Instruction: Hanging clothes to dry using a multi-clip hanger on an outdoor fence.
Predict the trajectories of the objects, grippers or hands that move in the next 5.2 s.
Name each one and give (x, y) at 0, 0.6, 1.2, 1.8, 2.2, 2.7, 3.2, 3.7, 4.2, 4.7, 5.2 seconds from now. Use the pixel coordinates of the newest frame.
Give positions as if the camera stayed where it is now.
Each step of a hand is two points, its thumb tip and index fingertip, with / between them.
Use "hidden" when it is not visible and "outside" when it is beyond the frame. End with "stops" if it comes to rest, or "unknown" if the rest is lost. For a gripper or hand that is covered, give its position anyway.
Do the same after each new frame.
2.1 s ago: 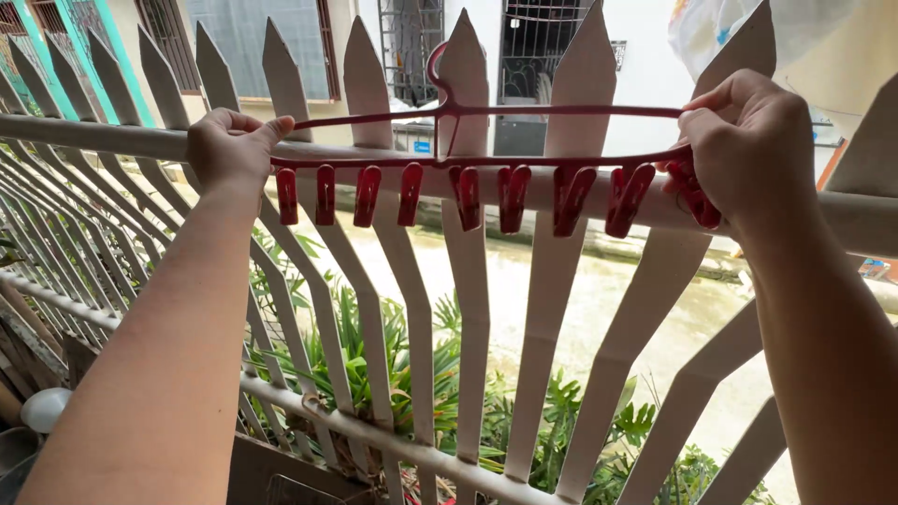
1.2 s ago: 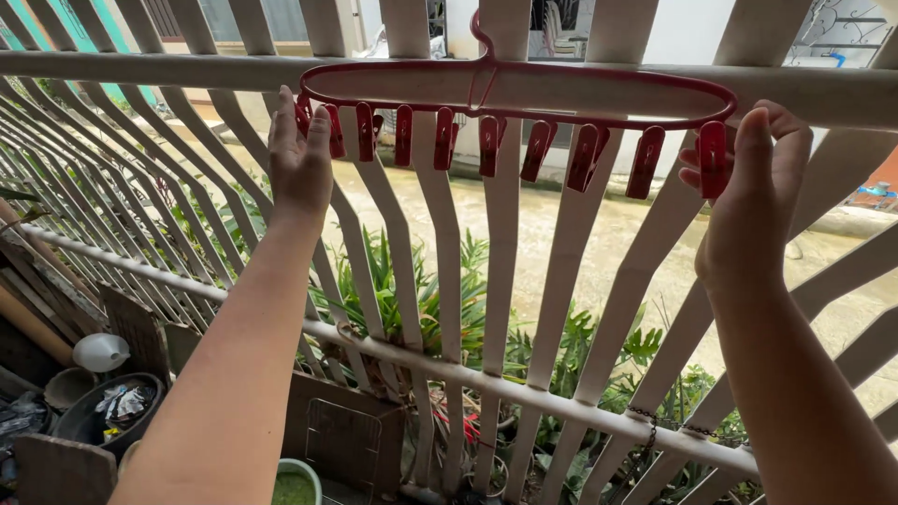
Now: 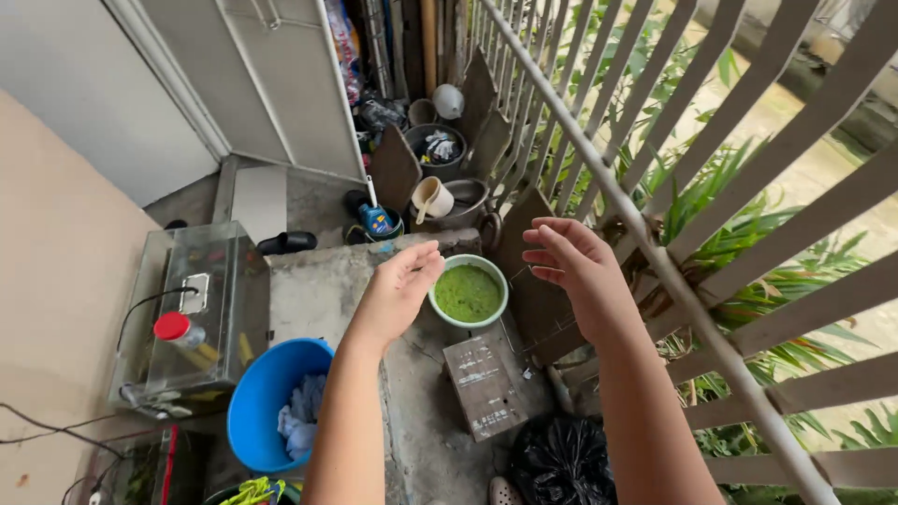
blue plastic bucket: (285, 405) (285, 405) (294, 399) (362, 362) (493, 348) (505, 347) (496, 351) (506, 337) stops
white underwear with blue trim: hidden hidden hidden hidden hidden hidden (481, 371) (482, 341) (541, 271) (612, 191) (580, 154)
left hand: (439, 262)/(438, 244) (272, 376)/(294, 368) (246, 420)/(250, 432) (286, 378)/(308, 379) (421, 329)/(434, 340) (485, 331)/(481, 337) (445, 323)/(455, 322) (476, 331)/(474, 307) (551, 246)/(542, 238) (638, 113)/(639, 96) (637, 93)/(624, 80)
right hand: (551, 231)/(536, 226) (381, 320)/(378, 317) (338, 399)/(339, 382) (418, 375)/(416, 370) (532, 396)/(535, 383) (531, 414)/(524, 416) (467, 386)/(462, 382) (490, 319)/(491, 329) (578, 278)/(581, 266) (648, 181)/(652, 171) (676, 141)/(667, 146)

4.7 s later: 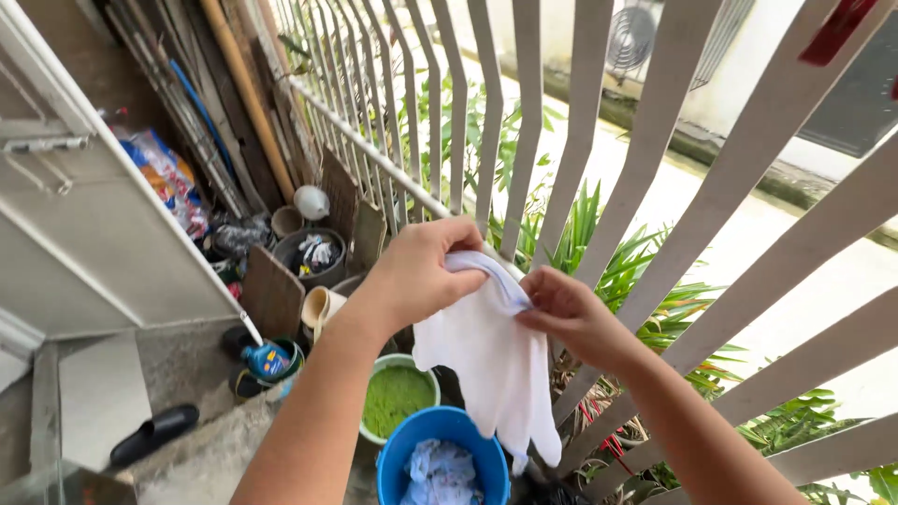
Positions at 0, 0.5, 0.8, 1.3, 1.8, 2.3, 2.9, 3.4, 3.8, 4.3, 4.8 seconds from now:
red multi-clip hanger: (839, 28) (839, 28) (839, 28) (839, 28) (839, 28) (839, 28) (839, 28) (839, 28) (839, 28) outside outside
white underwear with blue trim: (488, 353) (441, 317) (444, 298) (619, 338) outside (879, 503) outside outside outside outside outside
left hand: (480, 277)/(475, 255) (471, 256)/(454, 236) (476, 218)/(464, 211) (653, 263)/(612, 245) outside (732, 291)/(719, 264) outside outside outside outside outside
right hand: (519, 318)/(518, 304) (527, 270)/(522, 274) (509, 295)/(512, 289) (797, 356)/(781, 339) outside outside outside outside outside unknown

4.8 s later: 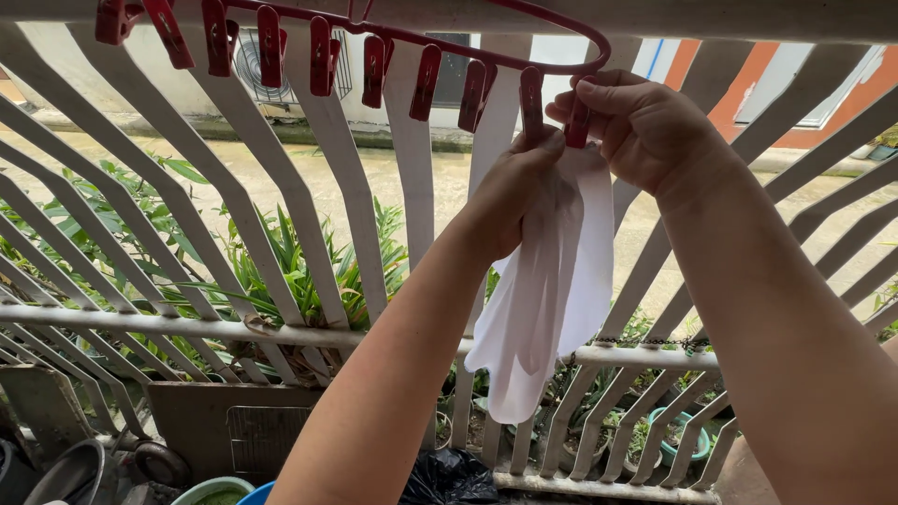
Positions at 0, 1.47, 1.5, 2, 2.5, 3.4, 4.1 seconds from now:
red multi-clip hanger: (362, 36) (405, 47) (405, 48) (422, 61) (415, 62) (428, 75) hidden
white underwear with blue trim: (544, 281) (491, 293) (492, 293) (484, 279) (490, 299) (474, 324) (474, 324)
left hand: (556, 133)/(567, 130) (469, 166)/(466, 174) (467, 167)/(467, 169) (466, 164)/(462, 136) (456, 157)/(454, 159) (454, 179)/(461, 193) (236, 405)/(248, 414)
right hand: (587, 81)/(574, 79) (478, 124)/(484, 121) (478, 122)/(484, 121) (478, 114)/(483, 113) (477, 125)/(481, 122) (451, 141)/(474, 106) (230, 411)/(230, 405)

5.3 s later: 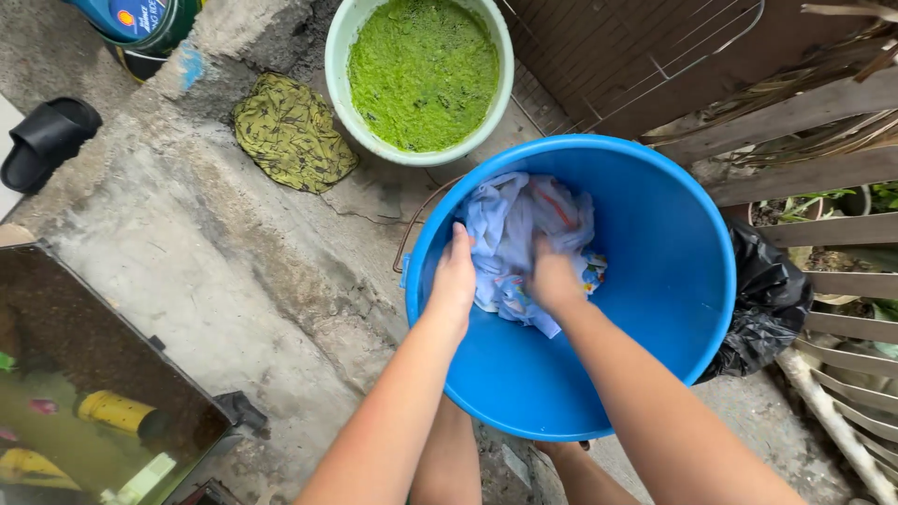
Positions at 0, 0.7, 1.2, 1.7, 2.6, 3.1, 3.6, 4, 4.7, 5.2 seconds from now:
white cloth with red stripes: (530, 231) (516, 235) (508, 250) (508, 240) (509, 220) (483, 237) (466, 240) (463, 238) (472, 235) (594, 270)
white cloth with colorful print: (591, 271) (591, 271) (583, 262) (514, 299) (578, 278) (559, 266) (552, 268) stops
left hand: (456, 228)/(473, 236) (478, 245)/(479, 248) (487, 261)/(469, 271) (496, 269)/(466, 247) (485, 244)/(471, 237) (455, 248)/(450, 231) (433, 251)/(430, 241) (429, 249)/(426, 236) (442, 237)/(440, 230) (622, 356)/(621, 333)
right hand: (518, 280)/(533, 232) (490, 296)/(485, 280) (533, 309)/(563, 250) (496, 320)/(485, 298) (600, 303)/(581, 287) (540, 330)/(536, 306) (532, 292)/(536, 280) (540, 272)/(535, 241) (701, 284)/(674, 268) (649, 297)/(632, 300)

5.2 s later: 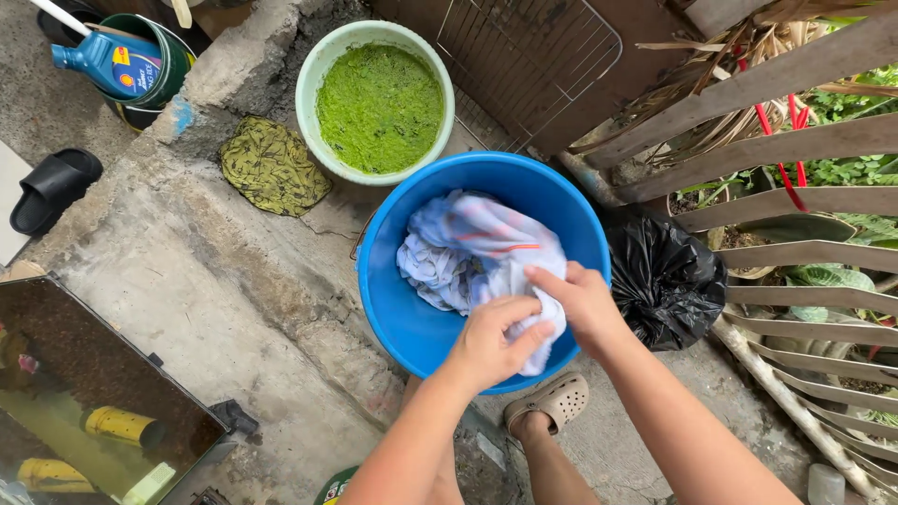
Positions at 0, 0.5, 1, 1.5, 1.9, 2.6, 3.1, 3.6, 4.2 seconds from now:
white underwear with blue trim: hidden hidden (454, 252) (575, 367) hidden hidden hidden hidden hidden
white cloth with red stripes: (508, 252) (554, 260) (496, 276) (496, 276) (496, 276) (496, 276) hidden hidden hidden
left hand: (525, 314)/(526, 298) (448, 270)/(438, 255) (455, 233)/(449, 239) (622, 359)/(465, 311) unknown
right hand: (544, 267)/(537, 273) (574, 276)/(585, 255) (511, 298)/(521, 255) (587, 331)/(601, 283) unknown

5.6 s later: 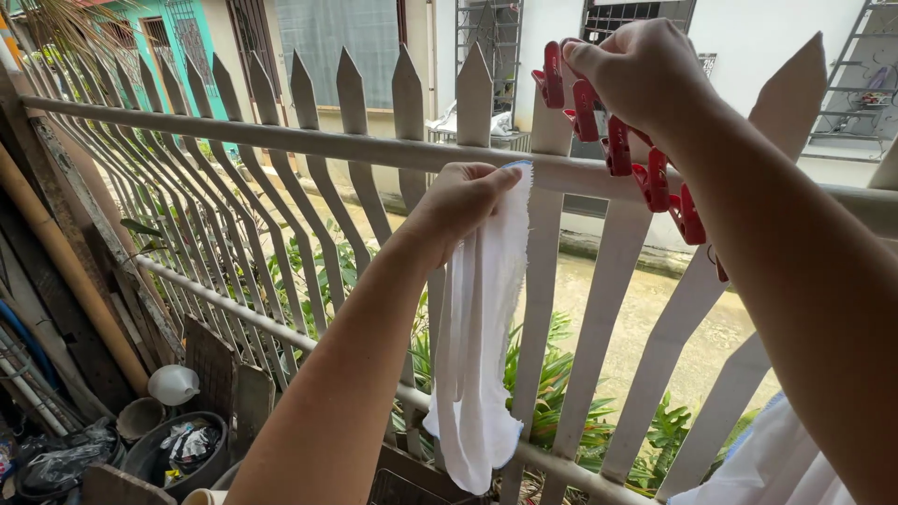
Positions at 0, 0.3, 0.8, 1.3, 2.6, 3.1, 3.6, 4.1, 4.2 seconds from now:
red multi-clip hanger: (638, 154) (664, 193) (696, 220) (739, 226) (735, 240) (740, 246) (735, 246) (605, 279) (605, 279)
white underwear with blue trim: (477, 330) (481, 331) (549, 395) (521, 381) (517, 406) (555, 403) (532, 396) (555, 386) (555, 386)
left hand: (514, 169)/(513, 192) (546, 176)/(545, 195) (554, 256)/(557, 263) (553, 263)/(559, 267) (528, 294)/(518, 277) (519, 284)/(528, 286) (524, 266)/(527, 271) (461, 343)/(464, 345) (441, 371)/(446, 373)
right hand: (575, 41)/(590, 66) (572, 125)/(570, 140) (562, 201)/(556, 198) (564, 223)/(561, 212) (531, 262)/(539, 255) (524, 253)/(533, 247) (523, 257)/(544, 243) (453, 354)/(462, 352) (436, 390)/(443, 385)

